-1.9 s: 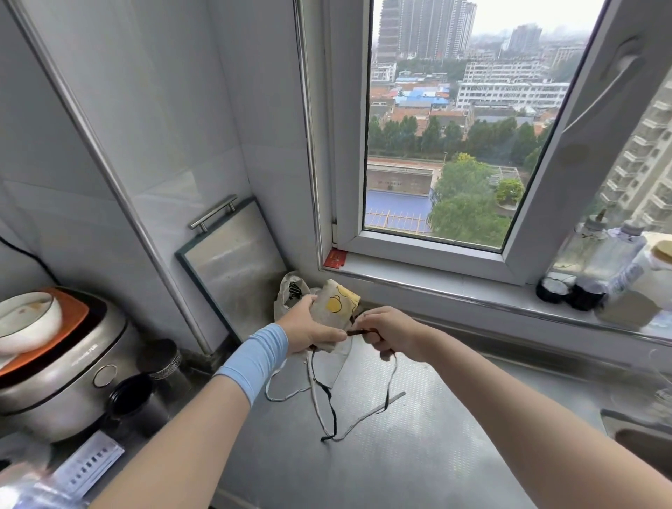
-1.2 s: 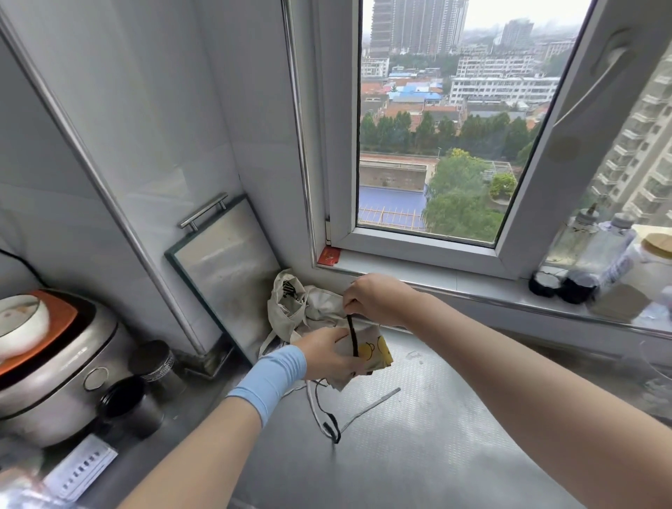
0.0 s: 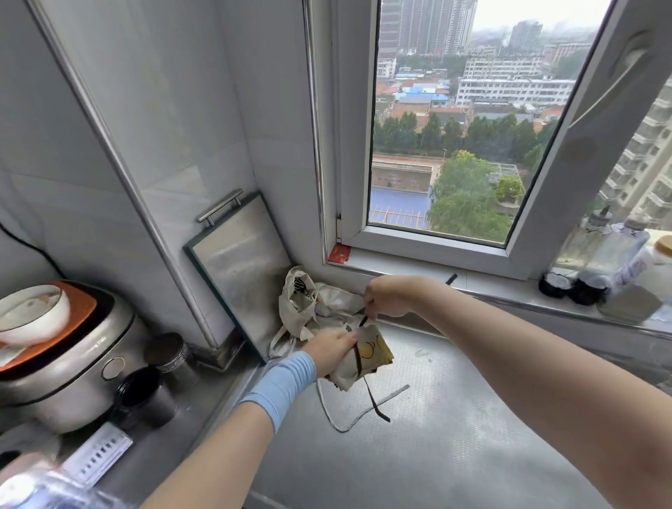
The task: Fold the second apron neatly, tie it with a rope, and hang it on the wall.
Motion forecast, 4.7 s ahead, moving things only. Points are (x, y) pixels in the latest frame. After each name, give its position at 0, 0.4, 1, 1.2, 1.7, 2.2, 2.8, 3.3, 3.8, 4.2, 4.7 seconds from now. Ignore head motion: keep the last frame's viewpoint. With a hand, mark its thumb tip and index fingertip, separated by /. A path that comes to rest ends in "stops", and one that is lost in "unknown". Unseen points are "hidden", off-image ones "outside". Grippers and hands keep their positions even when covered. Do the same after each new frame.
rolled apron with yellow print and dark straps: (361, 355) (351, 345) (350, 331) (366, 343) (370, 422) (388, 455) (388, 464) (388, 458) (386, 459) (381, 444) (385, 453)
left hand: (357, 331)/(350, 352) (334, 318)/(335, 337) (334, 313)/(345, 312) (352, 336)/(362, 323) (358, 399)/(359, 414) (379, 413)/(381, 435) (387, 433)/(387, 441) (374, 427)/(381, 431) (376, 426)/(383, 421) (352, 426)/(366, 433) (358, 423)/(370, 431)
right hand: (370, 314)/(373, 313) (353, 299)/(356, 306) (368, 357)/(364, 365) (384, 346)/(370, 349) (363, 410)/(366, 397) (391, 426)/(391, 431) (391, 422)/(393, 430) (388, 431)/(396, 445) (381, 429)/(388, 438) (389, 431)/(391, 434) (405, 438)/(406, 445)

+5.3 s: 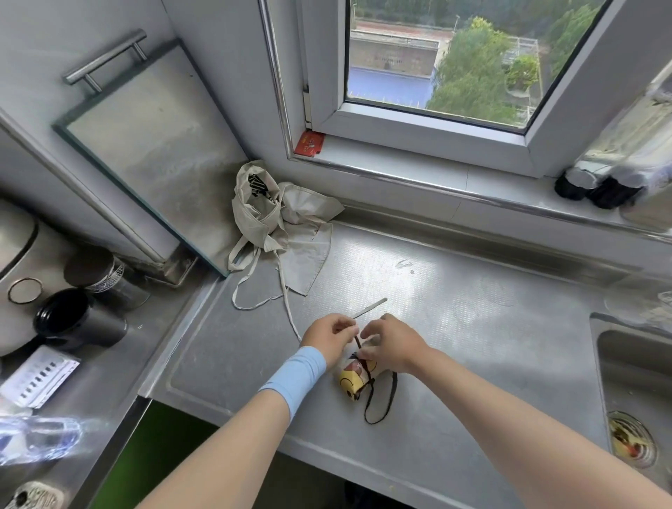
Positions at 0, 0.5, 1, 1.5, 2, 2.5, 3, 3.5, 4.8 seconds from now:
rolled apron with yellow print and dark straps: (356, 375) (363, 357) (360, 360) (362, 364) (363, 366) (358, 377) (361, 372) (361, 371) (375, 387)
left hand: (359, 330)/(357, 327) (350, 358)/(349, 333) (351, 371)/(349, 377) (343, 367)/(349, 376) (325, 360)/(328, 373) (353, 336)/(357, 347) (358, 348)/(361, 351) (353, 345)/(362, 348) (366, 360)/(371, 355)
right hand: (357, 351)/(362, 335) (374, 349)/(357, 338) (364, 348)/(362, 352) (366, 351)/(358, 351) (368, 355)/(362, 356) (351, 354)/(352, 352) (363, 340)/(363, 344) (365, 353)/(362, 353) (374, 364)/(383, 371)

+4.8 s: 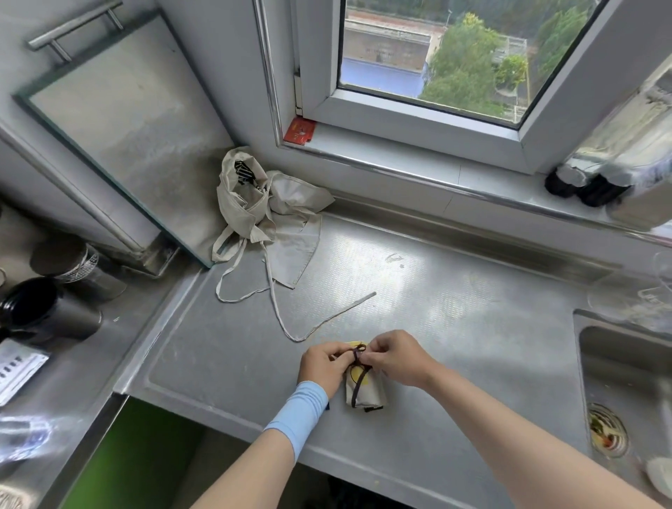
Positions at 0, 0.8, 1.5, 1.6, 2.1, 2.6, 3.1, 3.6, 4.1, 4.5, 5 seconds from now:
rolled apron with yellow print and dark straps: (363, 382) (356, 379) (354, 374) (351, 370) (339, 358) (331, 355) (329, 355) (303, 334) (288, 195) (245, 22) outside
left hand: (354, 355)/(359, 350) (349, 349)/(352, 358) (330, 353)/(336, 357) (330, 355)/(331, 355) (316, 342)/(314, 348) (304, 337)/(300, 343) (296, 340)/(298, 347) (307, 343)/(299, 313) (263, 212)/(269, 175) (253, 47)/outside outside
right hand: (363, 359)/(372, 366) (355, 363)/(350, 363) (370, 356)/(375, 370) (372, 355)/(373, 369) (370, 353)/(369, 364) (360, 349)/(353, 357) (351, 334)/(360, 344) (309, 320)/(319, 326) (282, 188)/(276, 163) (234, 10)/outside outside

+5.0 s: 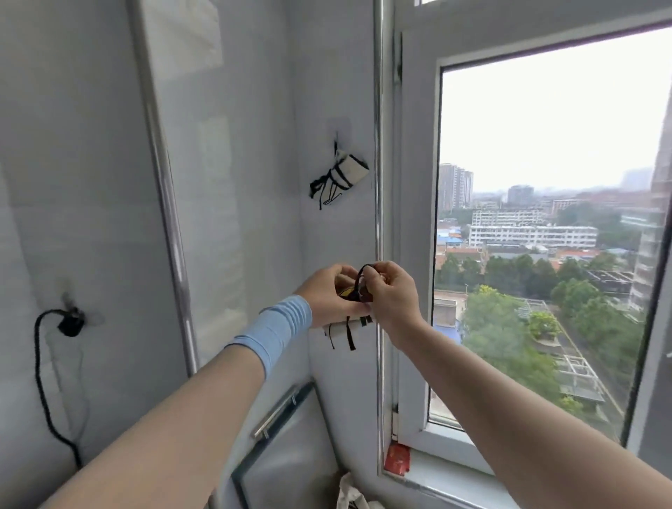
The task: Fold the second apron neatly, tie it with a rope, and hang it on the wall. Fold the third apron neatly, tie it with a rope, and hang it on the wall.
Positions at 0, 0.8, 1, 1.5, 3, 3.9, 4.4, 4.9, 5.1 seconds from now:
rolled apron with yellow print and dark straps: (349, 306) (373, 199) (362, 188) (339, 174) (333, 195) hidden hidden hidden hidden
cream apron with utensil print: (354, 495) hidden hidden hidden hidden outside outside outside outside
rolled cream apron with black straps: (344, 174) (348, 175) (304, 152) (317, 181) (310, 168) hidden hidden hidden hidden
left hand: (372, 310)/(361, 278) (352, 170)/(355, 173) (331, 151)/(324, 175) (327, 137)/(330, 149) (317, 179)/(318, 159) outside outside outside outside
right hand: (367, 268)/(363, 271) (369, 147)/(367, 154) (356, 136)/(354, 143) (330, 131)/(333, 138) (332, 175)/(337, 151) outside outside outside outside

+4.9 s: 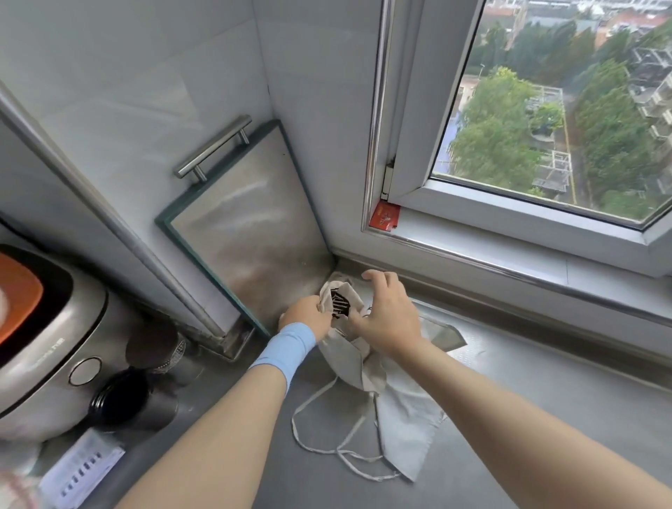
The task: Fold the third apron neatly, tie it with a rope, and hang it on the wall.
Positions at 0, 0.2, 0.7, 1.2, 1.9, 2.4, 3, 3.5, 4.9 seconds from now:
cream apron with utensil print: (383, 373) (388, 370) (429, 380) (627, 492) hidden hidden hidden hidden (557, 490)
left hand: (326, 309)/(324, 319) (336, 301)/(340, 297) (361, 278)/(383, 267) outside unknown
right hand: (354, 308)/(362, 285) (360, 298)/(362, 283) (403, 274)/(397, 256) unknown

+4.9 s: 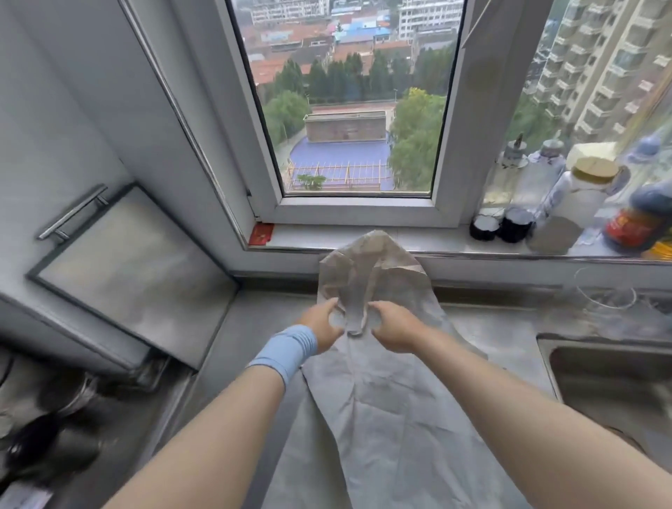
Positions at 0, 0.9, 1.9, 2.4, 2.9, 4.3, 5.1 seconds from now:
cream apron with utensil print: (388, 394) (398, 434) (361, 438) (351, 413) (348, 411) (353, 414) (357, 408)
left hand: (342, 328)/(335, 296) (343, 463)/(331, 436) (277, 409)/(277, 383) (334, 366)/(333, 347) (306, 341)/(306, 352) (310, 339)/(303, 345) (322, 336)/(316, 319)
right hand: (379, 327)/(372, 304) (383, 467)/(377, 443) (351, 418)/(341, 401) (350, 359)/(333, 346) (336, 358)/(359, 362) (351, 365)/(344, 342) (398, 313)/(396, 308)

